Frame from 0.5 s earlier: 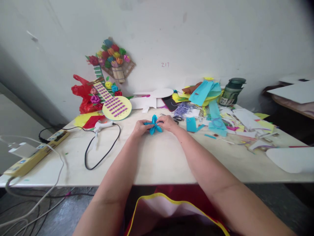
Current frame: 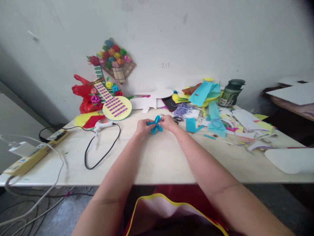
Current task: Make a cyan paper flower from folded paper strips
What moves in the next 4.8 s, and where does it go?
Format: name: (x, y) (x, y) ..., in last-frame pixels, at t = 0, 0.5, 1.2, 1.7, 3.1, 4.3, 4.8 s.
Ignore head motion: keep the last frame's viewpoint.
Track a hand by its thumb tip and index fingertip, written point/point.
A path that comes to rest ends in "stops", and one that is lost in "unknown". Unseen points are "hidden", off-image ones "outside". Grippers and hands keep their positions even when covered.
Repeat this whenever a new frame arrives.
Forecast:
left hand: (156, 125)/(155, 123) (155, 124)/(154, 123) (156, 125)/(154, 123) (155, 126)/(154, 123) (156, 123)/(155, 117) (157, 122)/(156, 120) (156, 121)/(154, 121)
right hand: (159, 124)/(159, 125) (157, 123)/(157, 125) (156, 125)/(160, 125) (157, 125)/(159, 125) (162, 123)/(164, 124) (159, 121)/(160, 121) (163, 119)/(162, 117)

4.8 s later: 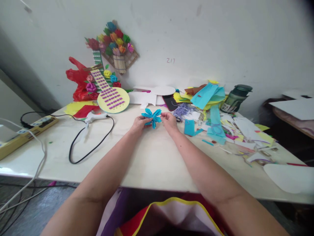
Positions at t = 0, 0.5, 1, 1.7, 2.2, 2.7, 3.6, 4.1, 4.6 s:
cyan paper flower: (153, 118) (153, 119) (154, 120) (155, 121) (154, 121) (154, 121) (156, 121) stops
left hand: (153, 119)/(152, 118) (154, 120)/(153, 119) (155, 121)/(153, 121) (155, 121)/(154, 122) (156, 122)/(154, 122) (156, 122)/(153, 121) (156, 122)/(156, 121) stops
right hand: (161, 117)/(161, 115) (161, 115)/(162, 118) (161, 117)/(163, 121) (159, 122)/(161, 124) (158, 122)/(157, 125) (158, 122)/(156, 120) (157, 118)/(161, 124) stops

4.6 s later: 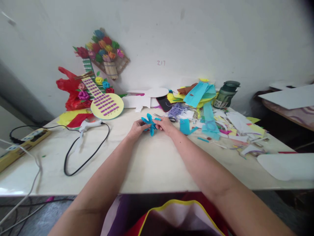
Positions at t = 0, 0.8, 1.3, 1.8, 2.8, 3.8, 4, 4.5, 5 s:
cyan paper flower: (151, 124) (153, 117) (146, 114) (147, 113) (150, 114) (153, 116) (153, 116) (153, 116) (144, 111)
black-handled scissors: (171, 119) (165, 117) (162, 116) (178, 116) hidden hidden hidden hidden (189, 122)
left hand: (152, 125)/(151, 124) (151, 117)/(150, 117) (145, 114)/(144, 115) (146, 113)/(145, 114) (150, 114)/(148, 115) (152, 116)/(150, 116) (152, 116)/(150, 116) (152, 116)/(151, 116) (142, 112)/(142, 112)
right hand: (152, 120)/(156, 126) (165, 112)/(163, 116) (161, 118)/(162, 117) (180, 119)/(181, 120) (181, 113)/(184, 113) (183, 114)/(190, 110) (180, 114)/(187, 110) (175, 114)/(177, 109) (169, 109)/(169, 111)

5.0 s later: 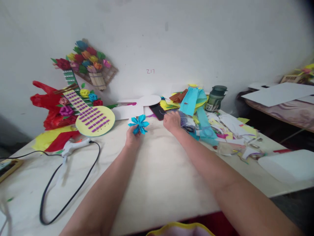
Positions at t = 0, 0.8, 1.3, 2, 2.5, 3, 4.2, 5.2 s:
cyan paper flower: (139, 124) (127, 120) (126, 121) (131, 121) (132, 121) (133, 121) (138, 121) (138, 121)
white notched card cutout: (130, 111) (129, 109) (127, 107) (129, 106) (142, 96) (140, 100) (126, 105) (126, 105)
left hand: (137, 125)/(137, 124) (125, 122)/(125, 118) (124, 121)/(124, 119) (129, 122)/(129, 121) (130, 122)/(130, 120) (131, 121)/(130, 121) (137, 122)/(135, 122) (136, 121)/(135, 122)

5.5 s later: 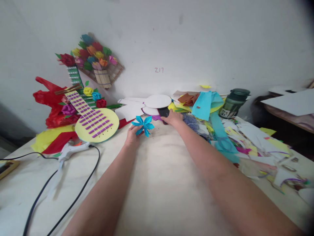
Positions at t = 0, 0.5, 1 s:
black phone: (164, 113) (161, 114) (155, 113)
right hand: (162, 117)/(171, 112) (161, 121)/(167, 114) (151, 119)/(158, 114)

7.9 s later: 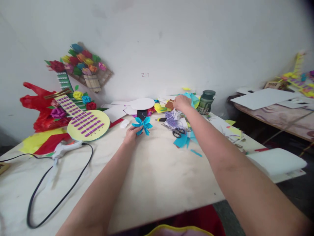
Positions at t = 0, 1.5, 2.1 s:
cyan paper flower: (143, 125) (139, 134) (135, 132)
left hand: (143, 127)/(142, 125) (137, 134)/(136, 134) (134, 134)/(133, 134)
right hand: (173, 104)/(174, 103) (154, 124)/(159, 117) (159, 119)/(159, 118)

